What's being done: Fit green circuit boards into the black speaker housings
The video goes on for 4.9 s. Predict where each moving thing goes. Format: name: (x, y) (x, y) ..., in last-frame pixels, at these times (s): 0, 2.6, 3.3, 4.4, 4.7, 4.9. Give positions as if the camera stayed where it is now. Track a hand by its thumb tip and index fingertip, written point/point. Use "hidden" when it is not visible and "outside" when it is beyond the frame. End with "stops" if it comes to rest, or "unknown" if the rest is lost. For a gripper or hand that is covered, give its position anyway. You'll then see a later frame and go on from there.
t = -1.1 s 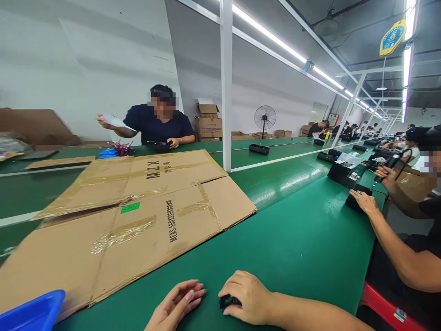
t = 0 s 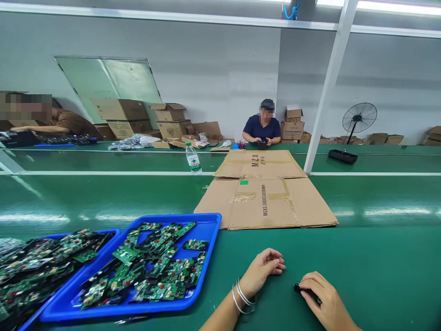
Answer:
green circuit board: (305, 291) (266, 240) (253, 234) (268, 253) (264, 263) (263, 275)
black speaker housing: (262, 145) (271, 182) (282, 238) (314, 317) stops
left hand: (282, 260)/(281, 258) (253, 241)/(260, 243) (244, 236)/(248, 240) (263, 240)/(260, 250) (264, 243)/(261, 253) (271, 252)/(259, 264)
right hand: (305, 288)/(300, 291) (271, 197)/(270, 195) (306, 243)/(293, 238) (276, 294)/(270, 296) (293, 275)/(286, 266) (285, 286)/(280, 285)

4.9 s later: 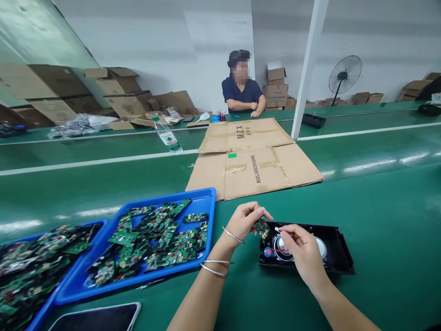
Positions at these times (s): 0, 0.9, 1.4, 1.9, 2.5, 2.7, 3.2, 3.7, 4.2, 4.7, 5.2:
green circuit board: (262, 227) (276, 232) (275, 238) (274, 239) (266, 265) (289, 265) (285, 230) (285, 231) (287, 233) (293, 238) (284, 234)
left hand: (267, 208)/(258, 220) (290, 245)/(279, 235) (286, 260)/(281, 239) (286, 263)/(278, 241) (283, 270)/(275, 257) (303, 274)/(295, 260) (291, 233)/(286, 227) (288, 232)/(288, 225) (288, 232)/(288, 217) (291, 237)/(300, 229) (286, 233)/(288, 225)
right hand: (282, 231)/(277, 232) (283, 239)/(280, 240) (283, 242)/(279, 248) (283, 242)/(279, 248) (313, 236)/(307, 239) (305, 237)/(307, 246) (303, 235)/(302, 223) (298, 241)/(296, 242) (297, 243)/(297, 250) (294, 245)/(293, 245) (299, 236)/(297, 228)

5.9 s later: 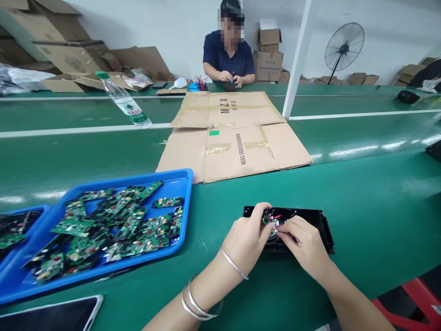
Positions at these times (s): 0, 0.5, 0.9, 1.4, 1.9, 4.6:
green circuit board: (167, 202) (167, 202) (167, 202) (167, 202) (167, 202) (221, 189)
left hand: (270, 223)/(271, 210) (273, 228)/(276, 214) (272, 226)/(280, 216) (274, 229)/(283, 224) (274, 231)/(272, 220) (227, 188)/(228, 182)
right hand: (279, 231)/(276, 236) (280, 230)/(276, 239) (279, 230)/(277, 225) (277, 233)/(275, 232) (281, 227)/(269, 223) unknown

